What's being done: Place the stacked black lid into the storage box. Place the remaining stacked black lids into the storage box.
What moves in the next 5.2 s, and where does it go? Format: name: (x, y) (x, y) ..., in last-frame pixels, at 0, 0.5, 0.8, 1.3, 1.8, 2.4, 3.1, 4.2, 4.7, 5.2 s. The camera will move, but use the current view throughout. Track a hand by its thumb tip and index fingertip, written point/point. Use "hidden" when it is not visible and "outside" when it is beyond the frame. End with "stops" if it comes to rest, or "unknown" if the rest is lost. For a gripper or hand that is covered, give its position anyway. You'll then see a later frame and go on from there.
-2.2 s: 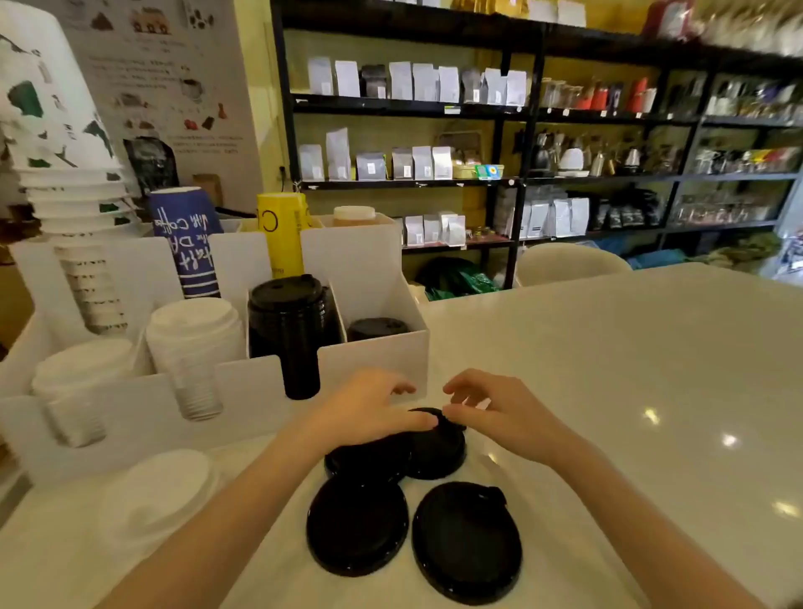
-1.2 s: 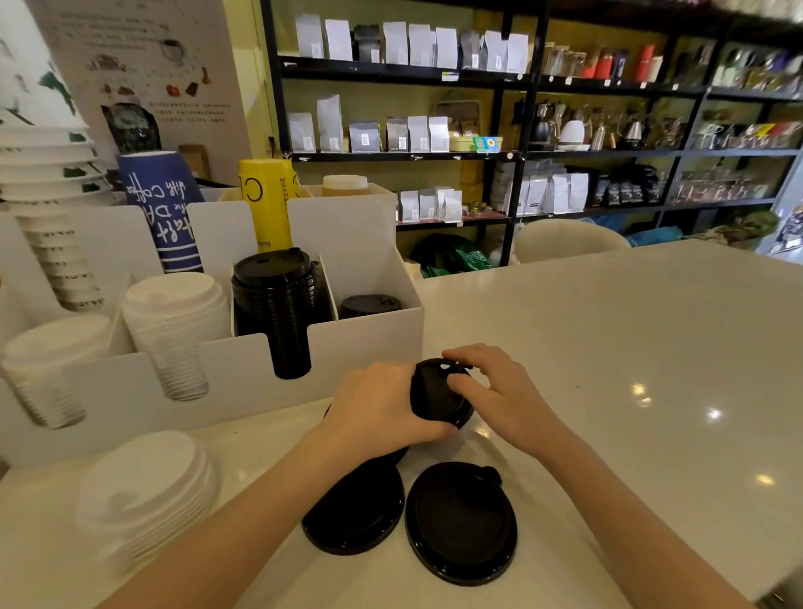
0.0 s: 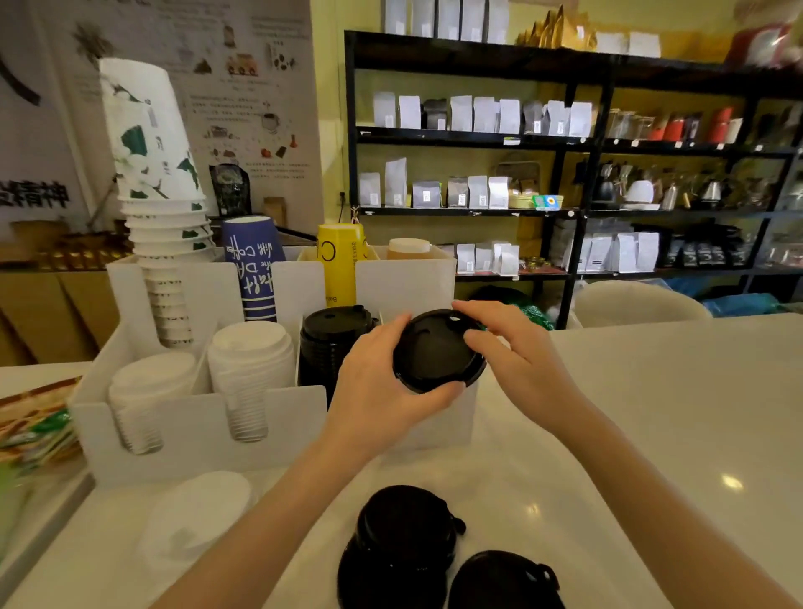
black cup lid: (439, 350) (346, 295) (340, 307) (335, 316) (339, 317) (334, 322) (334, 322) hidden hidden hidden
black cup lid: (406, 522) (406, 522) (406, 522) (406, 522) (406, 522) (406, 522) (407, 507) (351, 296) (338, 307) (339, 314)
left hand: (466, 385)/(423, 310) (365, 320)/(333, 268) (354, 326)/(326, 283) (348, 333)/(326, 295) (349, 334)/(328, 302) (397, 439)/(386, 371) (416, 567)/(388, 462) (365, 318)/(330, 272) (358, 326)/(321, 286) (358, 333)/(323, 295)
right hand: (466, 325)/(448, 292) (375, 288)/(376, 257) (389, 285)/(373, 269) (376, 294)/(360, 287) (379, 298)/(363, 289) (440, 414)/(427, 391) (454, 460)/(423, 474) (391, 272)/(376, 258) (377, 286)/(366, 270) (374, 297)/(365, 280)

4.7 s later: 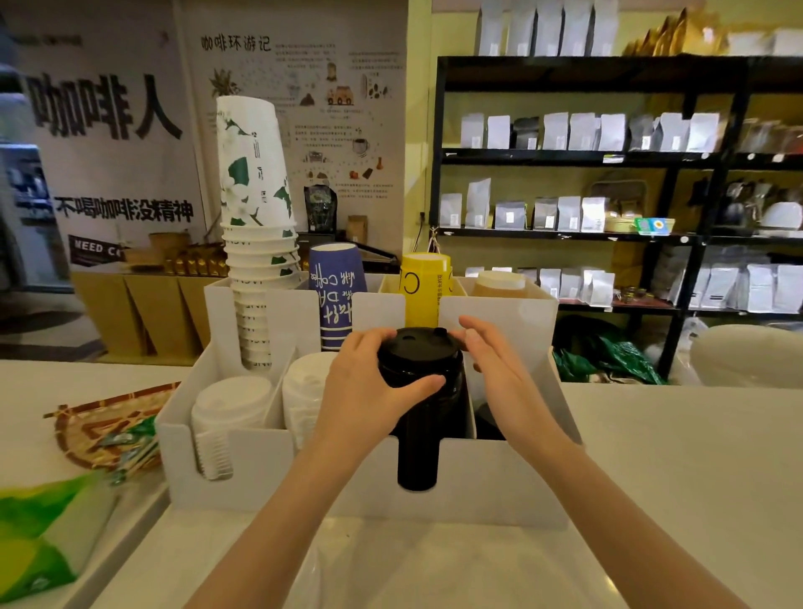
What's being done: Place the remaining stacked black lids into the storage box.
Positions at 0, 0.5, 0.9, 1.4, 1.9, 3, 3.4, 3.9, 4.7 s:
black cup lid: (420, 349) (420, 357) (423, 357) (416, 365) (416, 365) hidden hidden hidden hidden
black cup lid: outside outside outside outside outside (433, 381) (423, 339) (417, 349) (423, 352)
left hand: (443, 376)/(404, 325) (441, 384)/(405, 335) (442, 379)/(408, 331) (462, 523)/(457, 474) outside (449, 439)/(417, 355) (439, 366)/(410, 320) (431, 369)/(405, 328) (429, 369)/(411, 328)
right hand: (468, 331)/(455, 310) (464, 344)/(452, 321) (476, 367)/(469, 338) (523, 497)/(493, 488) outside (500, 349)/(468, 343) (471, 312)/(447, 325) (460, 329)/(441, 328) (462, 350)/(437, 339)

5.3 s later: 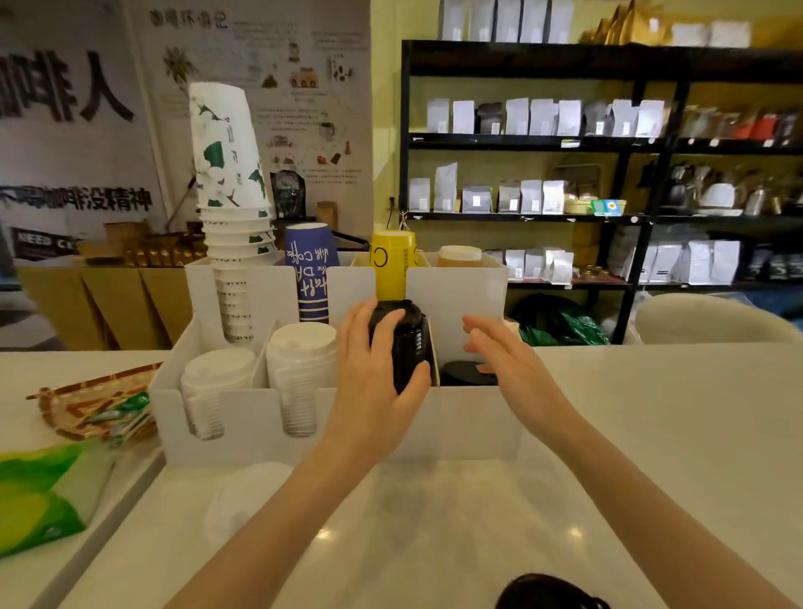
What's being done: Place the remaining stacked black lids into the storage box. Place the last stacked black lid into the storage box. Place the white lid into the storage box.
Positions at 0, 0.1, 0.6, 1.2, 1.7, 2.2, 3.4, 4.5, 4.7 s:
black cup lid: (550, 595) (550, 595) (550, 595) (544, 582) (479, 430) (414, 312) (392, 315) stops
stack of white lids: (245, 502) (245, 502) (245, 502) (245, 502) (245, 502) (245, 502) (245, 502) (246, 522) (241, 523)
left hand: (425, 358)/(404, 303) (453, 395)/(438, 337) outside/(547, 526) outside/(547, 539) (518, 515)/(472, 401) (435, 336)/(392, 271) (399, 330)/(362, 283) (276, 579)/(235, 457) (269, 577)/(234, 457)
right hand: (470, 329)/(457, 309) (489, 346)/(473, 327) (595, 501)/(555, 496) (615, 564)/(573, 580) (537, 403)/(503, 411) (459, 287)/(437, 273) (424, 311)/(414, 293) (281, 486)/(282, 462) (272, 496)/(269, 473)

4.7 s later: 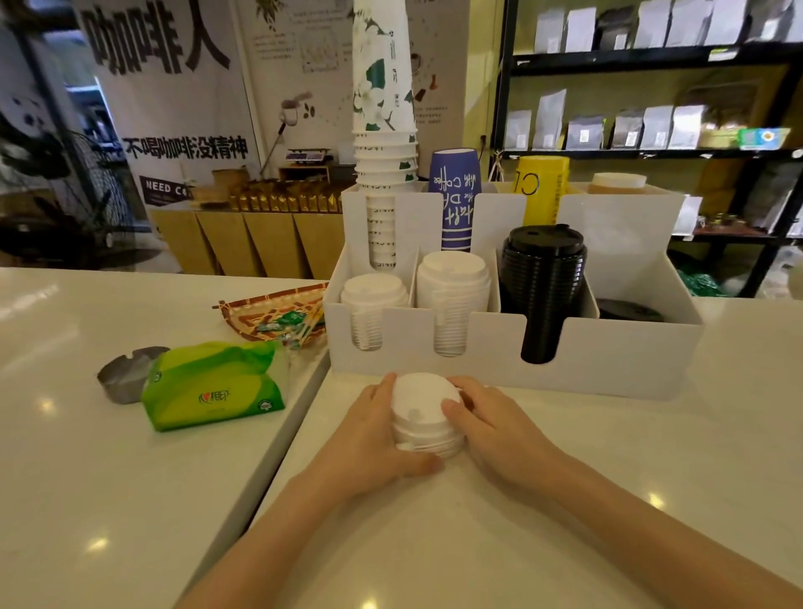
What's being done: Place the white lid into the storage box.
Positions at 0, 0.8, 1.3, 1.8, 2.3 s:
stack of white lids: (427, 413) (382, 262) (371, 244) (375, 262) (375, 268)
left hand: (443, 462)/(396, 364) (396, 311)/(367, 248) (378, 278)/(356, 234) (382, 292)/(360, 253) (384, 293)/(360, 255)
right hand: (443, 397)/(432, 380) (402, 259)/(398, 243) (381, 246)/(382, 229) (383, 259)/(391, 263) (381, 257)/(393, 269)

